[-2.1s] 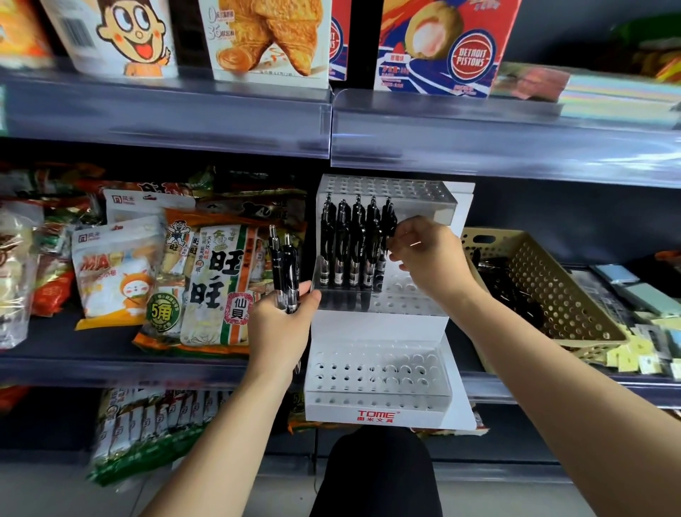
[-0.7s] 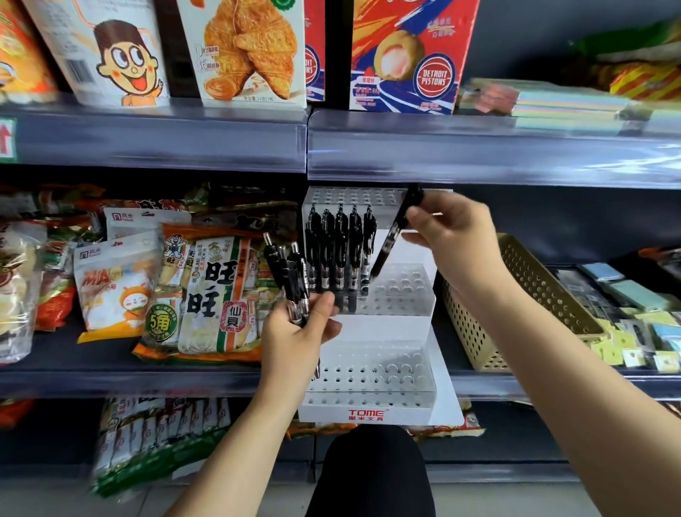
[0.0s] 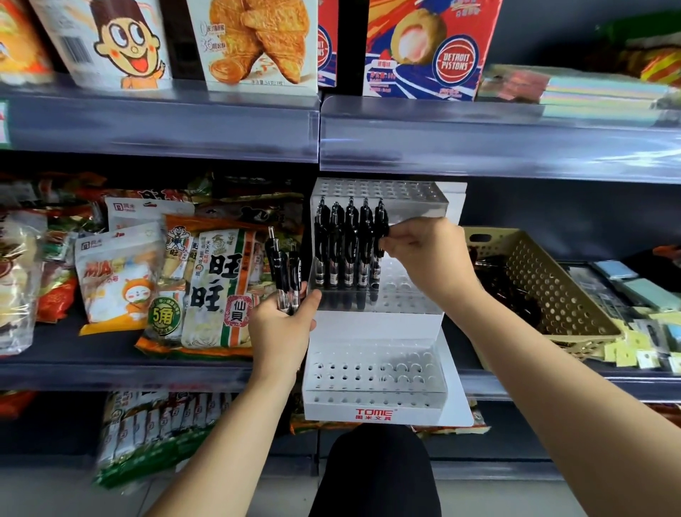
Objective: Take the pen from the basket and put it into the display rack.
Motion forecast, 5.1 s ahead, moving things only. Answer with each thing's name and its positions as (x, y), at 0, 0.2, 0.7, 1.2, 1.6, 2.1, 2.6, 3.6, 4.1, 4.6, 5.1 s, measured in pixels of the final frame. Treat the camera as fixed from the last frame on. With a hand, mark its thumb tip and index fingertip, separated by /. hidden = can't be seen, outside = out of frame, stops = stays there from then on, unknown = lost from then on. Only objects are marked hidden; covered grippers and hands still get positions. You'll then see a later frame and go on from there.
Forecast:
small bunch of black pens: (285, 274) (285, 274) (314, 278) (351, 273) (289, 267) (295, 271) (298, 270) (365, 289) (314, 267) (306, 272) (307, 276)
black click pen: hidden hidden hidden (374, 271) (411, 233) (379, 248) (380, 248) hidden hidden hidden hidden
black click pen: hidden hidden hidden hidden hidden hidden hidden (396, 273) (424, 223) (400, 223) (390, 240)
left hand: (314, 288)/(309, 294) (315, 288)/(308, 297) (337, 288)/(331, 307) (368, 293)/(371, 300) (306, 272)/(325, 279) (309, 280)/(308, 311) (315, 281)/(317, 292) (379, 305)/(381, 302) (331, 274)/(347, 289) (322, 277)/(337, 293) (335, 284)/(325, 296)
right hand: (382, 235)/(383, 236) (384, 233)/(383, 236) (344, 278)/(349, 285) (372, 275)/(375, 292) (424, 216)/(421, 221) (382, 237)/(385, 245) (381, 241)/(396, 255) (384, 278)/(390, 285) (434, 208)/(440, 202) (408, 208)/(404, 209) (390, 238)/(396, 239)

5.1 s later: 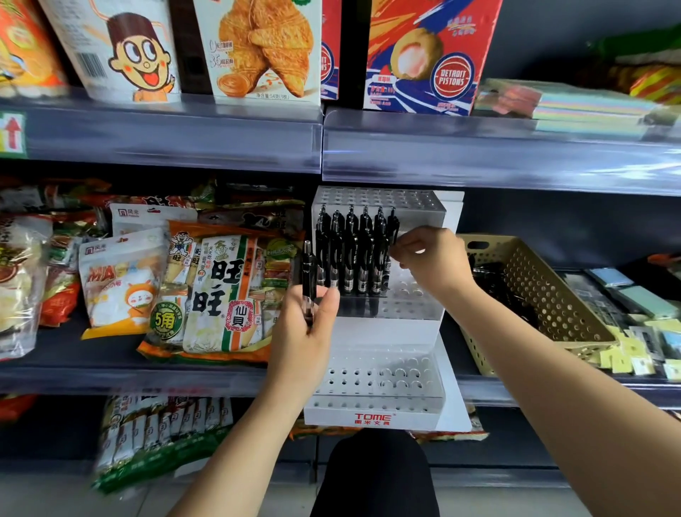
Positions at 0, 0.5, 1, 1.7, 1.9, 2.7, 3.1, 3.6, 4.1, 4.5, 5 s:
black click pen: hidden (356, 304) (427, 232) (391, 250) (391, 252) hidden hidden hidden hidden hidden hidden
left hand: (336, 290)/(325, 302) (379, 319)/(379, 307) (328, 307)/(308, 281) (320, 299)/(308, 280) (321, 299)/(307, 280) (508, 332)/(498, 303) (492, 300)/(481, 307) (477, 291)/(469, 296) (471, 292)/(470, 295) (478, 293)/(474, 296) (477, 300)/(478, 298)
right hand: (389, 245)/(395, 246) (360, 313)/(362, 317) (441, 225)/(440, 226) (395, 245)/(396, 253) (398, 246)/(398, 254) (557, 319)/(549, 318) (560, 315)/(547, 294) (495, 321)/(495, 332) (532, 307)/(526, 302) (504, 326)/(527, 338) (551, 314)/(535, 314)

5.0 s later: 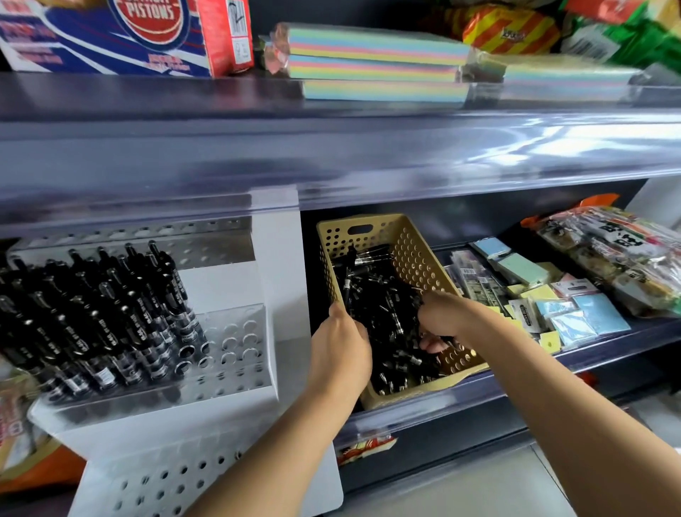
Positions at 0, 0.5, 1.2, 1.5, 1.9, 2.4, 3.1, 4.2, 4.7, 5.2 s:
tan perforated plastic basket: (394, 309) (396, 311) (389, 314) (394, 315) (392, 327) stops
large bunch of black pens: hidden (399, 314) (390, 285) (408, 270) (439, 271) (458, 334) (420, 391) (313, 446) (269, 452) (203, 470)
black click pen: hidden hidden hidden hidden hidden hidden (482, 333) (369, 356) (359, 360) (276, 358)
left hand: (343, 320)/(347, 314) (345, 312)/(348, 315) (339, 310)/(346, 315) (346, 296)/(343, 304) (396, 304)/(370, 268) (469, 405)/(450, 389) (394, 457)/(402, 453) outside/(323, 511) outside/(267, 502) outside
right hand: (427, 317)/(415, 316) (366, 311)/(395, 276) (377, 280)/(377, 273) (386, 253)/(389, 237) (429, 227)/(420, 226) (433, 303)/(429, 301) (422, 324)/(418, 340) (290, 412)/(287, 380) (319, 359)/(279, 363) (226, 388)/(195, 403)

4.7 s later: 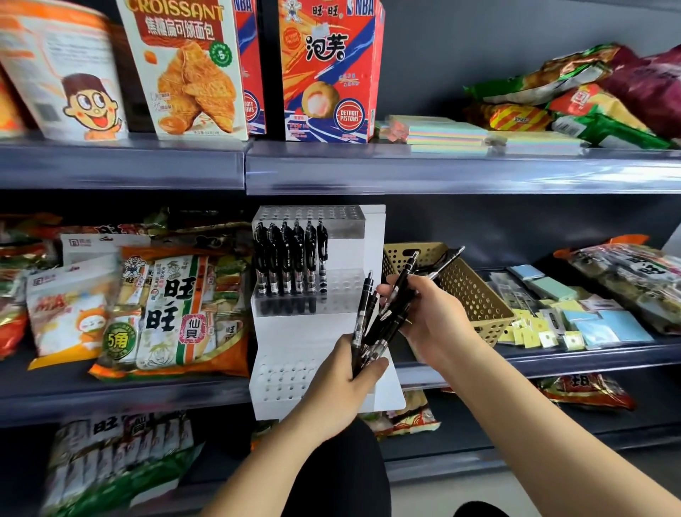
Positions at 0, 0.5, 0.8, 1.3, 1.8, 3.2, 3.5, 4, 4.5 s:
large bunch of black pens: (380, 320) (350, 320) (335, 320) (288, 313) (275, 309) (248, 300) (258, 299) (283, 294) (251, 299)
black click pen: (429, 277) (388, 269) (374, 272) (367, 289) (325, 301) (323, 261) (321, 262) hidden hidden
black click pen: hidden hidden hidden hidden hidden hidden hidden (309, 282) (349, 247)
left hand: (383, 355)/(377, 346) (363, 353)/(356, 350) (352, 355)/(340, 340) (308, 338)/(304, 340) (304, 334)/(298, 326) (270, 315)/(269, 328) (278, 314)/(278, 327) (300, 314)/(307, 316) (273, 311)/(284, 317)
right hand: (407, 277)/(386, 278) (362, 284)/(346, 290) (345, 286)/(331, 295) (357, 289)/(359, 278) (335, 294)/(331, 298) (327, 254)/(328, 262) (323, 257)/(330, 261) (307, 305)/(305, 298) (361, 229)/(363, 231)

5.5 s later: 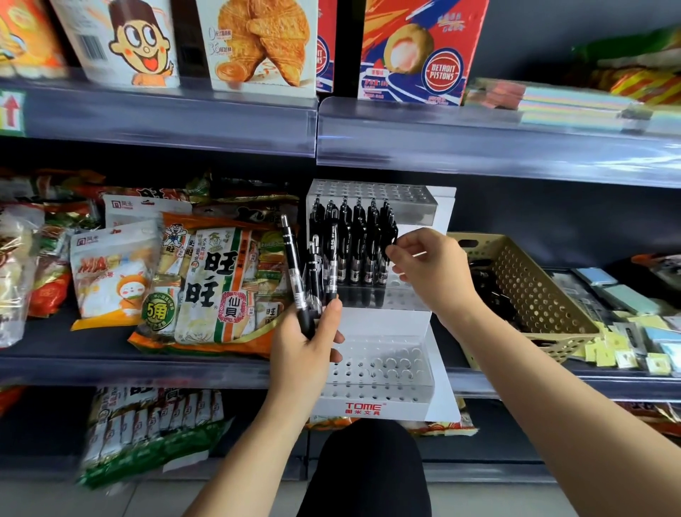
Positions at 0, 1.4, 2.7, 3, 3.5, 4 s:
large bunch of black pens: (311, 280) (328, 256) (358, 257) (340, 251) (321, 242) (322, 246)
black click pen: hidden (416, 214) (401, 228) (401, 228) (401, 228) hidden
black click pen: hidden hidden (390, 267) (416, 253) (414, 221) (398, 245)
left hand: (335, 301)/(336, 313) (361, 277)/(354, 280) (374, 280)/(377, 283) (358, 269)/(374, 273) (339, 262)/(352, 261) (347, 272)/(355, 263)
right hand: (388, 244)/(394, 248) (430, 194)/(427, 202) (389, 269)/(390, 279) (435, 239)/(432, 243) (428, 196)/(429, 199) (404, 236)/(402, 239)

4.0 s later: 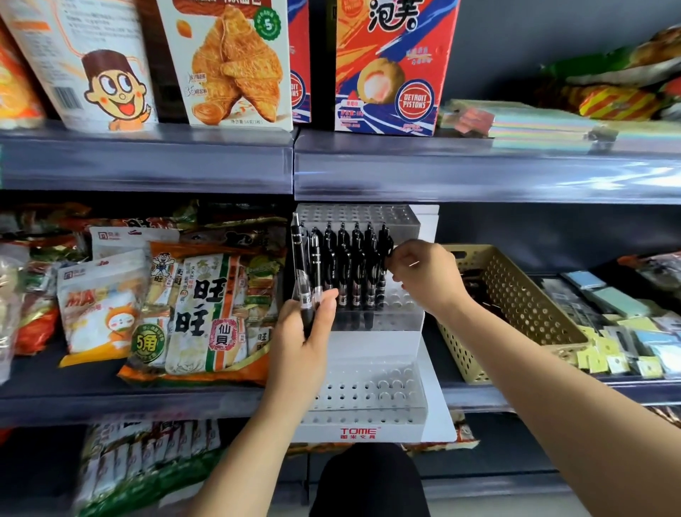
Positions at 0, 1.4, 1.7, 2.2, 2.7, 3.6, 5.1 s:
black click pen: hidden (397, 277) (402, 246) (384, 269) (384, 268) hidden hidden
black click pen: hidden (335, 290) (297, 277) (297, 279) (332, 291) (405, 247) hidden
left hand: (332, 301)/(340, 290) (357, 308)/(374, 308) (323, 300)/(346, 305) (320, 300)/(343, 309) (347, 311)/(353, 338) (333, 329)/(324, 306) (462, 353)/(470, 339)
right hand: (389, 257)/(388, 260) (409, 266)/(408, 270) (409, 232)/(413, 236) (385, 270)/(392, 279) (366, 273)/(370, 278) (411, 240)/(417, 245) (498, 299)/(494, 291)

